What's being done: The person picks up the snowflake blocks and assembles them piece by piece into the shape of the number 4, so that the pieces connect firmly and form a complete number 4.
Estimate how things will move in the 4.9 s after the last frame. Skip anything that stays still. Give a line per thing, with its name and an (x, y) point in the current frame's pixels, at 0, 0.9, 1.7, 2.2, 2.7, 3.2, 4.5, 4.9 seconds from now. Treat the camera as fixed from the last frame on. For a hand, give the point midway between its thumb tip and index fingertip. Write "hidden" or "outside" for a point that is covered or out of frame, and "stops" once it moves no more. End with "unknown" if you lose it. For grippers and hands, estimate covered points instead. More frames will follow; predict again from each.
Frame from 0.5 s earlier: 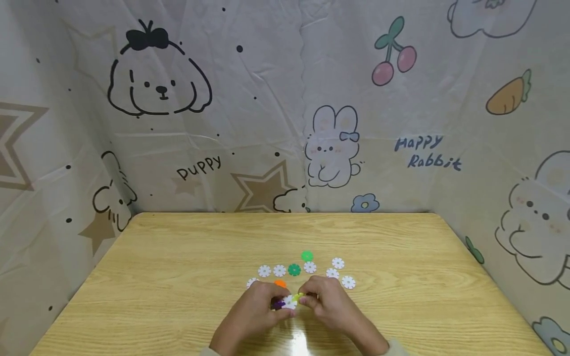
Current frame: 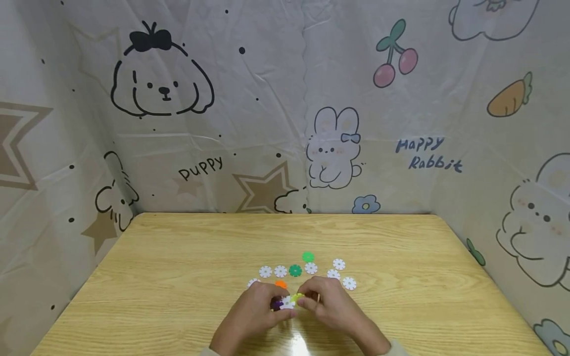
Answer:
multicolored snowflake block assembly: (278, 304) (270, 303) (267, 304) (266, 305) (266, 305) (269, 304) stops
yellow-green snowflake block: (297, 298) (289, 296) (286, 297) (285, 299) (285, 298) (286, 297) stops
blue snowflake block: hidden (322, 288) (323, 284) (323, 285) (323, 287) (316, 289) (301, 288) (300, 289)
left hand: (290, 308) (285, 299) (283, 301) (281, 303) (280, 300) (283, 302) stops
right hand: (296, 298) (314, 287) (321, 282) (321, 284) (322, 285) (314, 288) (301, 287) (301, 289)

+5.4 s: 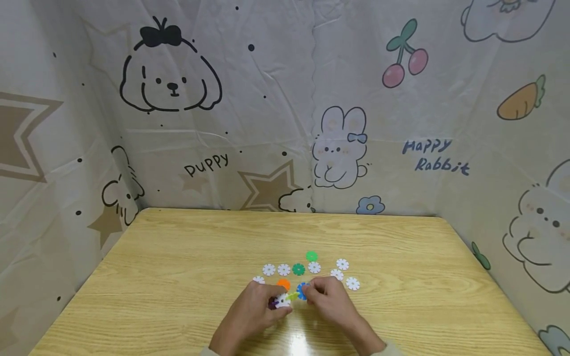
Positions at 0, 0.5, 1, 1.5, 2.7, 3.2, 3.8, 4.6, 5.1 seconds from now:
multicolored snowflake block assembly: (274, 303) (274, 302) (274, 301) (273, 301) (270, 304) (269, 304) (263, 303) (252, 300) (248, 298)
yellow-green snowflake block: (293, 296) (293, 295) (292, 293) (290, 291) (281, 295) (278, 295) (269, 294) (258, 293) (252, 292)
blue snowflake block: (303, 291) (303, 290) (303, 289) (298, 286) (288, 290) (285, 289) (277, 286) (267, 284) (262, 284)
left hand: (286, 305) (285, 305) (285, 303) (285, 302) (295, 289) (293, 290) (283, 285) (273, 284) (268, 284)
right hand: (304, 292) (304, 291) (303, 289) (300, 288) (290, 289) (286, 290) (292, 281) (286, 281) (282, 282)

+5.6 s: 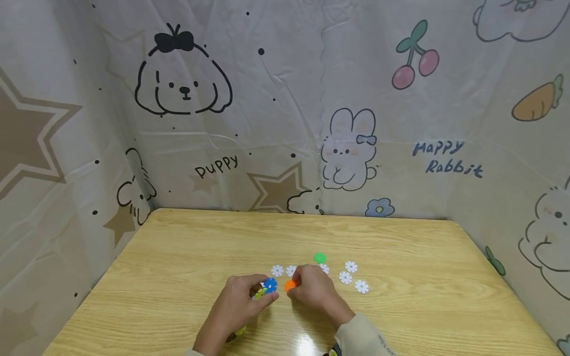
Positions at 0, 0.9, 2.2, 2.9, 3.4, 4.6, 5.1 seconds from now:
multicolored snowflake block assembly: (255, 299) (258, 299) (270, 302) (273, 301) (274, 299) (275, 295) (282, 293)
yellow-green snowflake block: (259, 294) (263, 294) (275, 297) (277, 296) (278, 294) (277, 277) (282, 273)
blue snowflake block: (270, 285) (273, 287) (285, 290) (286, 291) (288, 289) (284, 269) (287, 265)
orange snowflake block: (290, 287) (296, 289) (300, 282) (297, 284) (298, 282) (291, 260) (290, 254)
left hand: (275, 285) (278, 285) (291, 294) (291, 298) (291, 297) (291, 268) (293, 265)
right hand: (291, 285) (296, 290) (298, 279) (295, 280) (296, 279) (292, 284) (285, 295)

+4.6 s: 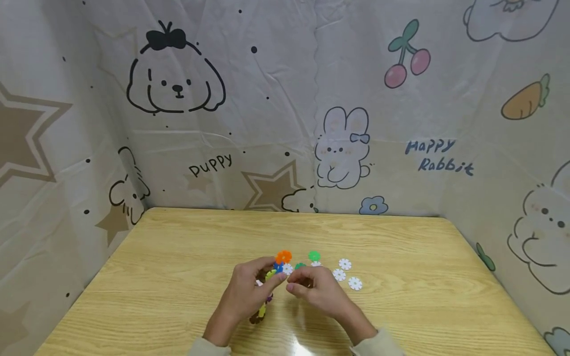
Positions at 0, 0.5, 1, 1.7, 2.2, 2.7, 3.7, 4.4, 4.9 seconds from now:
multicolored snowflake block assembly: (268, 293) (276, 290) (280, 286) (278, 283) (275, 285) (268, 284) (242, 280) stops
yellow-green snowflake block: (271, 275) (275, 271) (279, 269) (277, 266) (274, 270) (264, 270) (235, 265) (226, 263) (230, 263)
blue snowflake block: (278, 267) (280, 263) (281, 262) (276, 258) (270, 262) (260, 263) (230, 257) (220, 257) (224, 257)
orange snowflake block: (283, 257) (282, 251) (282, 250) (275, 246) (267, 250) (257, 251) (225, 246) (215, 246) (218, 246)
left hand: (285, 266) (286, 262) (284, 265) (282, 299) (284, 300) (278, 299) (252, 293) (244, 291) (249, 290)
right hand: (286, 282) (278, 293) (279, 287) (280, 284) (278, 285) (272, 286) (266, 288) (261, 296) (266, 292)

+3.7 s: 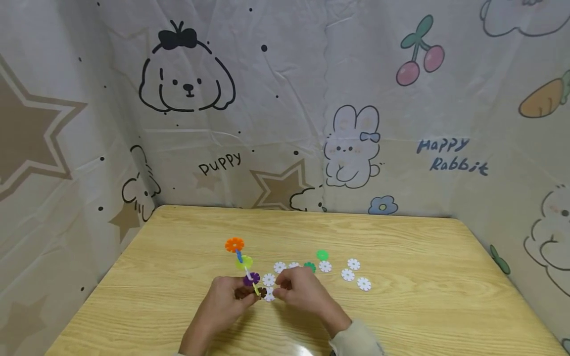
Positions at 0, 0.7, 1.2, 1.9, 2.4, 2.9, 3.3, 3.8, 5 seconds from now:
multicolored snowflake block assembly: (251, 278) (244, 275) (248, 275) (260, 278) (268, 278) (273, 278) (275, 277) stops
yellow-green snowflake block: (244, 263) (235, 261) (239, 260) (252, 262) (261, 262) (266, 263) (271, 264) (276, 265) (276, 266)
blue snowflake block: (239, 255) (230, 255) (233, 255) (249, 256) (258, 256) (264, 256) (270, 257) (276, 257) (276, 261)
orange snowflake block: (234, 244) (224, 244) (228, 244) (243, 245) (253, 245) (261, 245) (266, 246) (274, 246) (273, 251)
white snowflake block: (269, 294) (268, 291) (273, 292) (285, 284) (286, 280) (286, 280) (285, 281) (286, 281) hidden
left hand: (261, 291) (252, 289) (257, 288) (269, 290) (275, 289) (278, 290) stops
right hand: (274, 287) (269, 294) (274, 290) (285, 282) (287, 277) (287, 278) stops

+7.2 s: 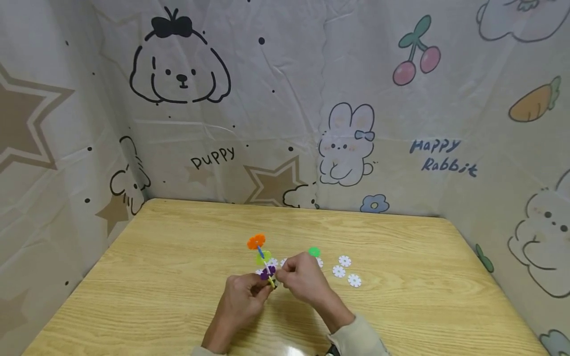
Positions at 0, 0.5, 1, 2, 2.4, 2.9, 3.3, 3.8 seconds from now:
multicolored snowflake block assembly: (267, 272) (266, 271) (263, 273) (251, 271) (246, 271) (241, 272) stops
yellow-green snowflake block: (263, 258) (263, 257) (260, 257) (247, 254) (241, 255) (237, 255) (233, 256) (233, 258)
blue snowflake block: (260, 252) (262, 251) (258, 251) (245, 248) (240, 249) (234, 249) stops
orange snowflake block: (256, 241) (258, 240) (256, 241) (243, 236) (237, 237) (231, 237) stops
white snowflake block: (276, 278) (274, 278) (271, 279) (261, 278) (257, 278) (252, 278) stops
left hand: (271, 284) (271, 284) (266, 286) (254, 285) (249, 286) (246, 285) stops
right hand: (280, 278) (280, 279) (274, 280) (271, 270) (266, 270) (264, 269) (261, 271) (260, 272)

